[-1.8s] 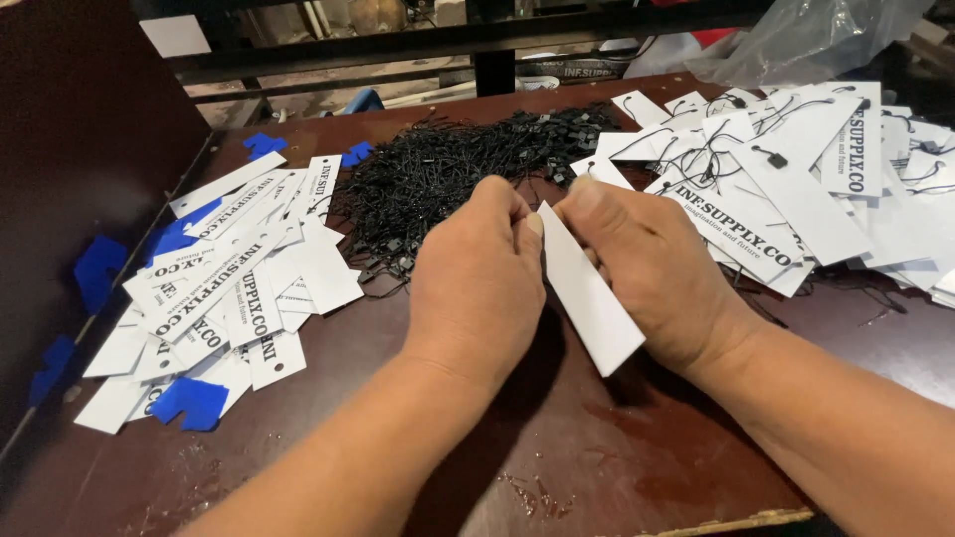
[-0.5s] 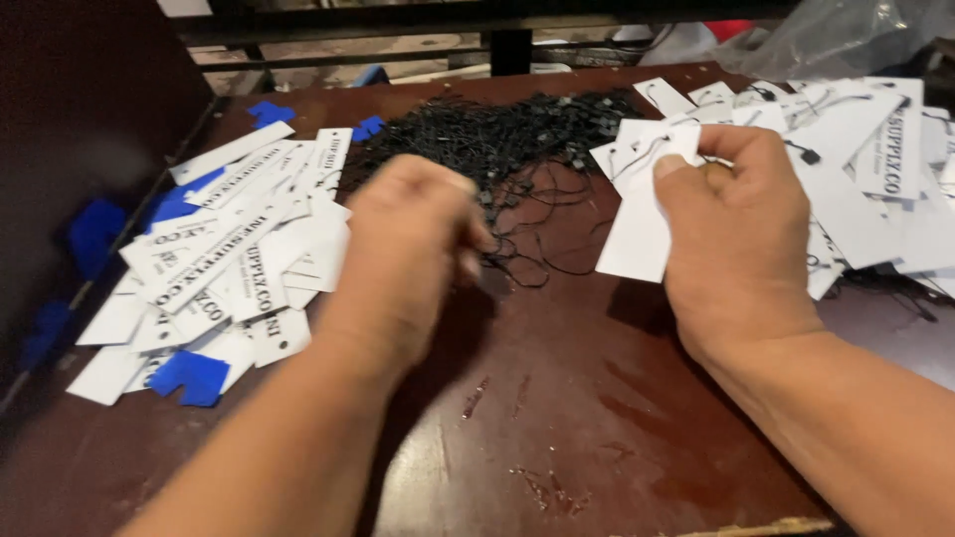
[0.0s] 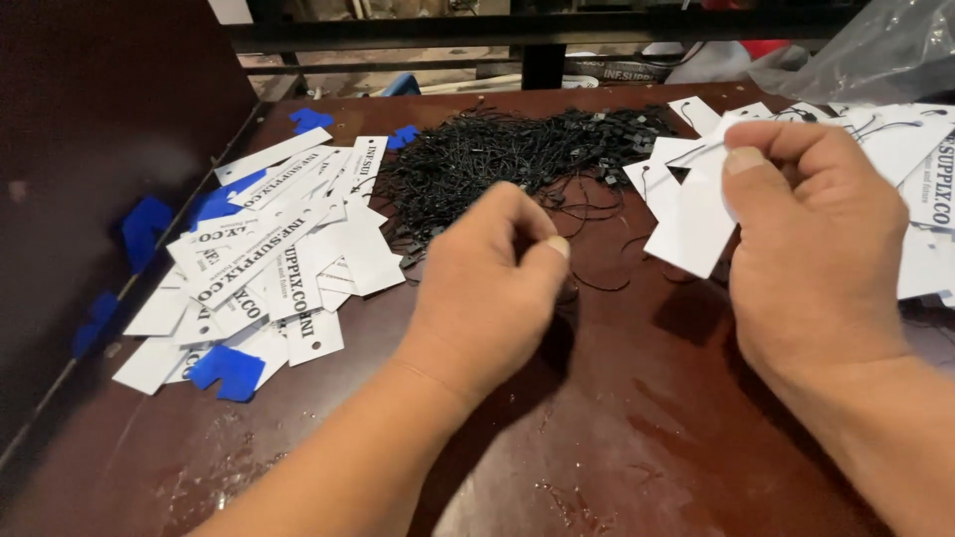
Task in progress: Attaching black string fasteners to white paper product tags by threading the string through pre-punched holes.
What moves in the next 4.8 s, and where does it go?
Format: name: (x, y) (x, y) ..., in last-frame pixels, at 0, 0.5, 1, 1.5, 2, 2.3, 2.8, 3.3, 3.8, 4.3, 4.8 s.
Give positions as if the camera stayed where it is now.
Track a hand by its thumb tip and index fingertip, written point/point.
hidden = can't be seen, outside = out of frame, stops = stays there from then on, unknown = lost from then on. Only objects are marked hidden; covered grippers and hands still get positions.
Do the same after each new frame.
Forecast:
white paper tag: (704, 201) (766, 190) (840, 176) stops
black string fastener: (689, 154) (740, 156) (792, 158) stops
black string fastener: hidden hidden (530, 214) (546, 206) (599, 206) (558, 180) (584, 184) (598, 184) (690, 214) (586, 217) (599, 208)
left hand: (550, 248)/(546, 256) (538, 232)/(544, 229) (468, 229)/(475, 192) (503, 236)/(518, 215) (553, 197)/(574, 203) (497, 174)/(513, 174) (485, 194)/(511, 140) (536, 191)/(546, 194) (507, 171)/(520, 168) (575, 219)/(563, 195) (567, 212)/(583, 207)

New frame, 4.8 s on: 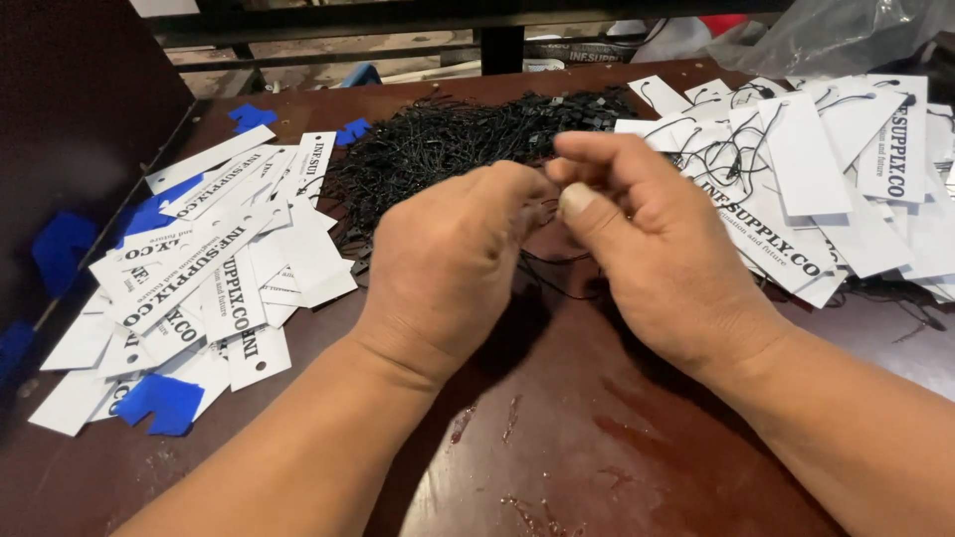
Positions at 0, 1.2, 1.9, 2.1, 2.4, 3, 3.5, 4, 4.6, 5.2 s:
white paper tag: (187, 268) (187, 268) (187, 268) (187, 268) (187, 268) (187, 268) (187, 268) (180, 256) (482, 228) (526, 304)
black string fastener: (552, 201) (569, 258) (531, 241) (533, 228) (531, 237) (527, 238) (567, 263) (563, 260) (568, 253) (561, 231)
left hand: (520, 208)/(535, 201) (492, 212)/(500, 211) (529, 224)/(529, 253) (529, 208)/(519, 249) (526, 219)/(515, 258) (518, 213)/(508, 255) (207, 197)/(203, 202) (204, 227)/(176, 233) (473, 218)/(501, 186) (532, 258)/(575, 221)
right hand: (569, 203)/(550, 161) (580, 198)/(578, 230) (529, 240)/(529, 218) (539, 234)/(543, 230) (535, 236)/(537, 250) (536, 240)/(543, 242) (565, 216)/(564, 239) (558, 223)/(567, 253) (571, 210)/(568, 231) (567, 216)/(573, 243)

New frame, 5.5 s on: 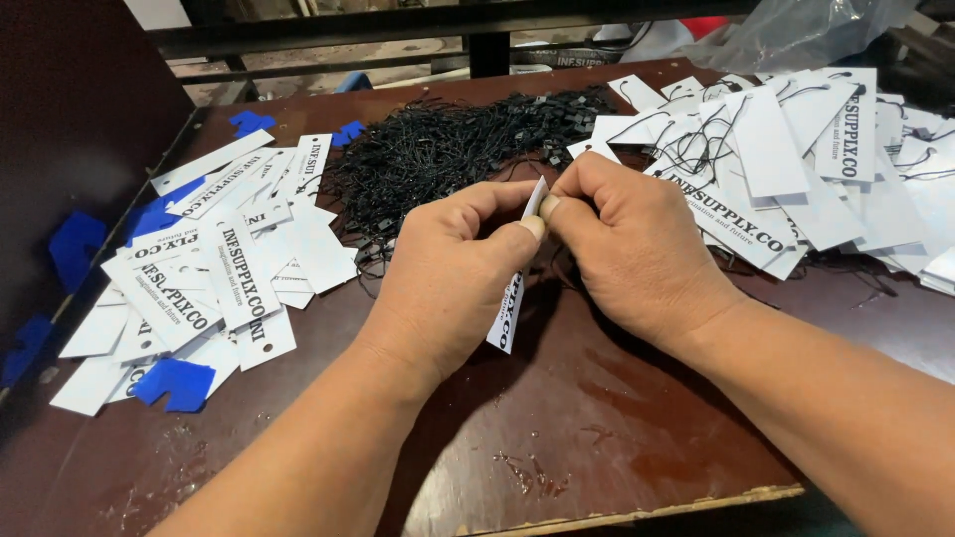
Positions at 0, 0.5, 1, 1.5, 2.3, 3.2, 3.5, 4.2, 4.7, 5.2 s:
white paper tag: (515, 272) (504, 281) (516, 285) (546, 281) (579, 225) (590, 219) (590, 185) (764, 156) (789, 141) (789, 141)
black string fastener: (549, 216) (531, 213) (529, 217) (522, 213) (547, 174) (583, 153) (619, 153) (707, 123) (767, 103) (767, 103)
black string fastener: hidden hidden hidden hidden hidden hidden hidden hidden (477, 206) (461, 223)
left hand: (533, 233)/(559, 196) (518, 207)/(526, 222) (515, 202)/(511, 231) (505, 202)/(507, 226) (506, 209)/(502, 229) (344, 205)/(353, 205) (422, 230)/(415, 225) (461, 244)/(447, 232) (456, 219)/(442, 220) (453, 220)/(437, 233)
right hand: (557, 203)/(555, 228) (536, 211)/(545, 240) (534, 216)/(539, 241) (548, 226)/(541, 239) (597, 173)/(599, 165) (621, 170)/(612, 134) (637, 143)/(665, 125) (743, 64)/(756, 22) (492, 189)/(472, 184) (474, 210)/(467, 213)

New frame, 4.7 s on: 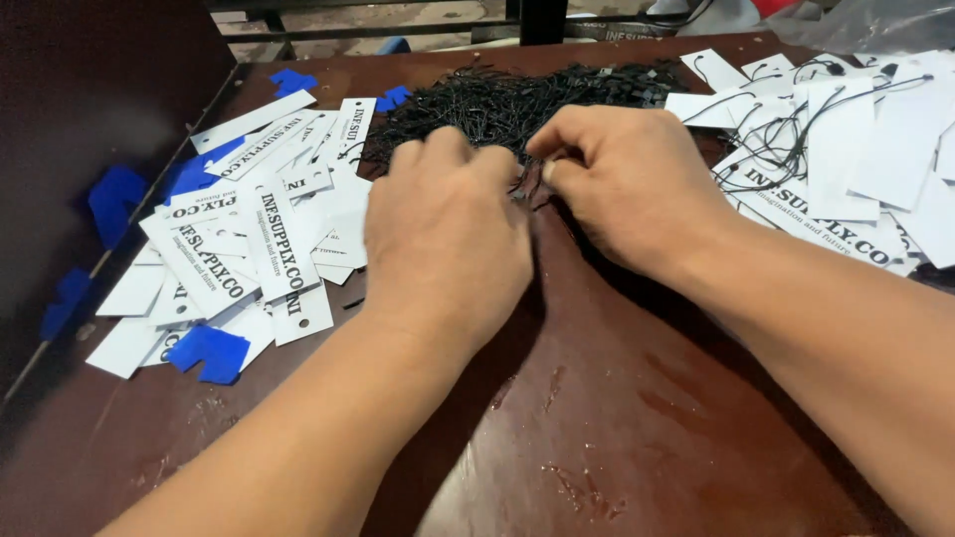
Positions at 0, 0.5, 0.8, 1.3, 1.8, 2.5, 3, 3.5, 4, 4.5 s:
black string fastener: (534, 186) (514, 204) (516, 202) (558, 166) (657, 163) (731, 180) (692, 213) (548, 201) (540, 225) (565, 255)
left hand: (512, 200)/(495, 199) (506, 200)/(487, 213) (507, 202)/(486, 215) (507, 190)/(490, 189) (533, 156)/(543, 171) (433, 155)/(452, 156) (525, 209)/(543, 208) (547, 197)/(540, 188) (527, 190)/(529, 176) (289, 205)/(198, 220)
right hand: (554, 168)/(530, 162) (531, 190)/(522, 193) (526, 195)/(535, 200) (580, 129)/(590, 138) (672, 113)/(647, 101) (795, 146)/(788, 127) (735, 197)/(698, 187) (555, 196)/(533, 190) (540, 227)/(546, 240) (551, 215)/(565, 238)

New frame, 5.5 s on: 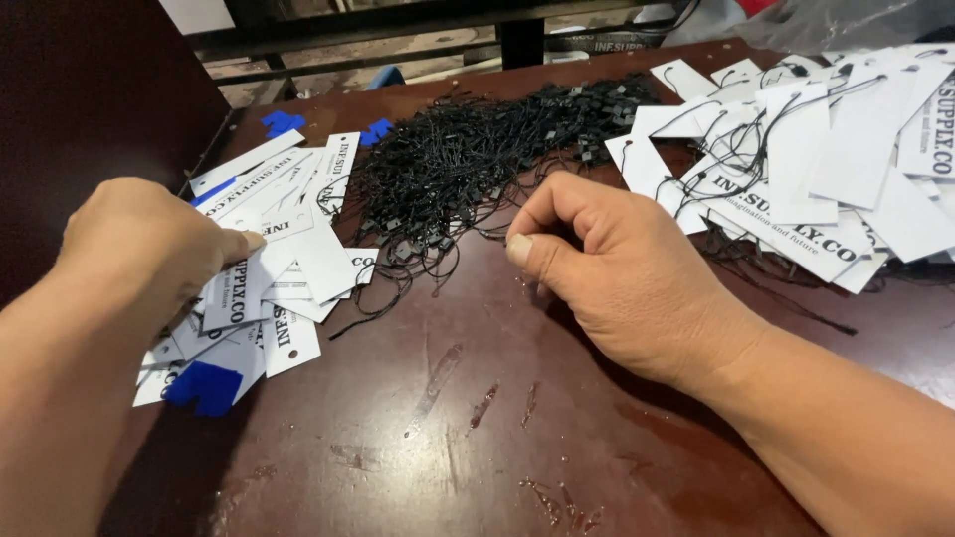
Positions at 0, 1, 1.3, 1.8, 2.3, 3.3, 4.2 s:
white paper tag: (239, 279) (242, 208) (505, 250) (537, 281) (536, 284) (577, 298) (571, 260)
black string fastener: (530, 276) (526, 250) (563, 214) (551, 208) (552, 211) (532, 214) (528, 208)
left hand: (263, 243)/(189, 255) (256, 157)/(261, 158) (493, 225)/(521, 186) (547, 230)/(561, 188) (555, 232)/(566, 188) (523, 215)/(524, 243) (483, 204)/(468, 218)
right hand: (516, 242)/(525, 264) (528, 230)/(532, 248) (569, 186)/(569, 203) (565, 200)/(559, 212) (564, 200)/(567, 215) (546, 202)/(548, 255) (590, 196)/(592, 194)

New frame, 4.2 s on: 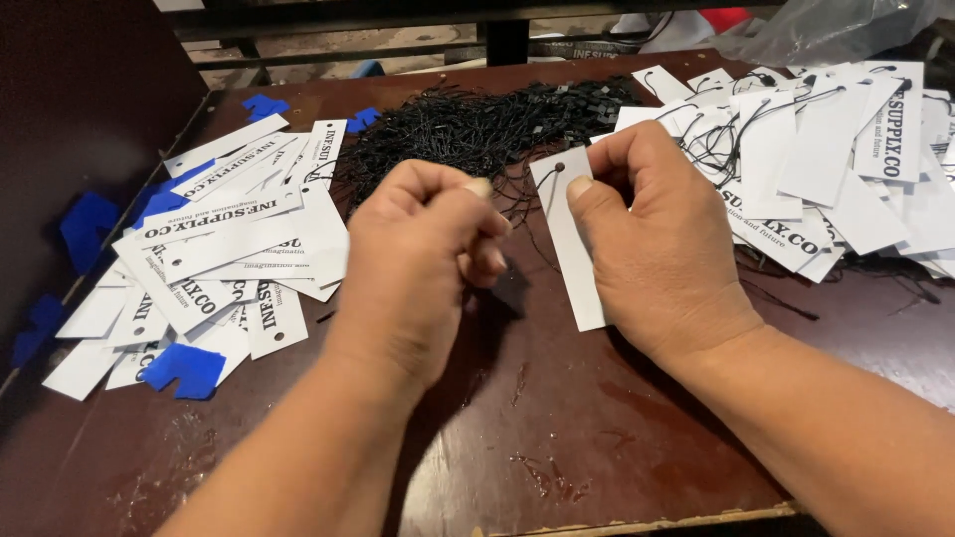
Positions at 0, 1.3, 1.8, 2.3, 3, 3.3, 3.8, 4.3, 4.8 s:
white paper tag: (573, 239) (613, 146) (626, 117) (917, 17) (812, 141) (812, 141) (812, 141) (812, 141) hidden
black string fastener: (534, 186) (618, 92) (640, 72) outside (742, 135) stops
black string fastener: hidden hidden hidden hidden hidden (497, 204) (512, 188) (520, 190) (518, 171)
left hand: (483, 187)/(468, 200) (477, 199)/(476, 231) (496, 229)/(503, 242) (496, 230)/(505, 247) (494, 226)/(499, 230) (494, 230)/(502, 227) (499, 228)/(496, 223) (502, 229)/(493, 226) (493, 225)/(475, 184)
right hand: (586, 183)/(587, 182) (600, 185)/(601, 131) (610, 175)/(619, 110) (904, 70)/outside (502, 182)/(483, 181) (495, 194)/(501, 205) (536, 174)/(524, 173) (528, 166)/(516, 158) (529, 131)/(528, 152)

